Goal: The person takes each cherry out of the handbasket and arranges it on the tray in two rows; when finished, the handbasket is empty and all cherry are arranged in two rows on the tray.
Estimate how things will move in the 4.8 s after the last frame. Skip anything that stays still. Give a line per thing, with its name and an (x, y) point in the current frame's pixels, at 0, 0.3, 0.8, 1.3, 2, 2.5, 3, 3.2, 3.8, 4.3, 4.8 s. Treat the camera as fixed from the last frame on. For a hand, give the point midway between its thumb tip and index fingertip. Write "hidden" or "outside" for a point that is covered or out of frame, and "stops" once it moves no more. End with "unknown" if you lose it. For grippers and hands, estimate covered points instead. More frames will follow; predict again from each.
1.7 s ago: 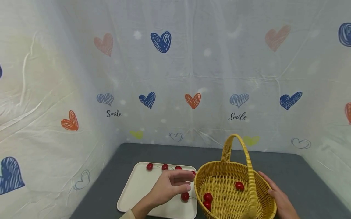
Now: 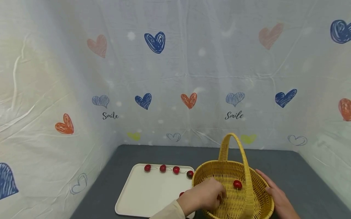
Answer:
red cherry: hidden (220, 196) (223, 186) (218, 188) (173, 180) (163, 187) (169, 191) stops
left hand: (221, 201) (217, 200) (225, 187) (220, 187) (173, 180) (164, 187) (171, 192) (172, 193) (169, 187) (181, 181) (207, 197)

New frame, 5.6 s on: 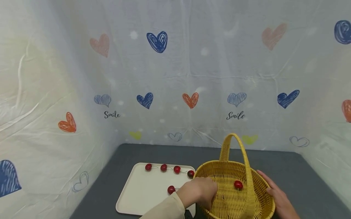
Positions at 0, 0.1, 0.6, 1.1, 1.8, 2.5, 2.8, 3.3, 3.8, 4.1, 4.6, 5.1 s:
red cherry: (215, 197) (216, 196) (221, 191) (223, 192) (217, 188) (169, 184) (155, 183) (158, 185) (159, 186) (157, 185) (159, 186) (160, 186)
left hand: (208, 207) (215, 204) (223, 196) (225, 195) (216, 186) (170, 183) (157, 183) (159, 185) (160, 186) (160, 186) (161, 185) (169, 176)

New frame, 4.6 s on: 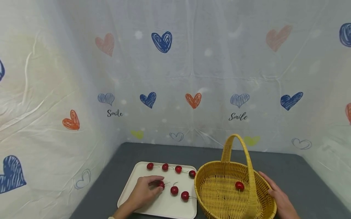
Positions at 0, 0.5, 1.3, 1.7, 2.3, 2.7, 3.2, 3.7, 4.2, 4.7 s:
red cherry: (239, 186) (239, 186) (239, 186) (239, 186) (240, 186) (238, 184) (237, 185) (224, 179) (177, 178) (146, 178)
left hand: (163, 184) (171, 175) (234, 177) (241, 187) (244, 184) (240, 189) (240, 190) (228, 180) (179, 178) (148, 178)

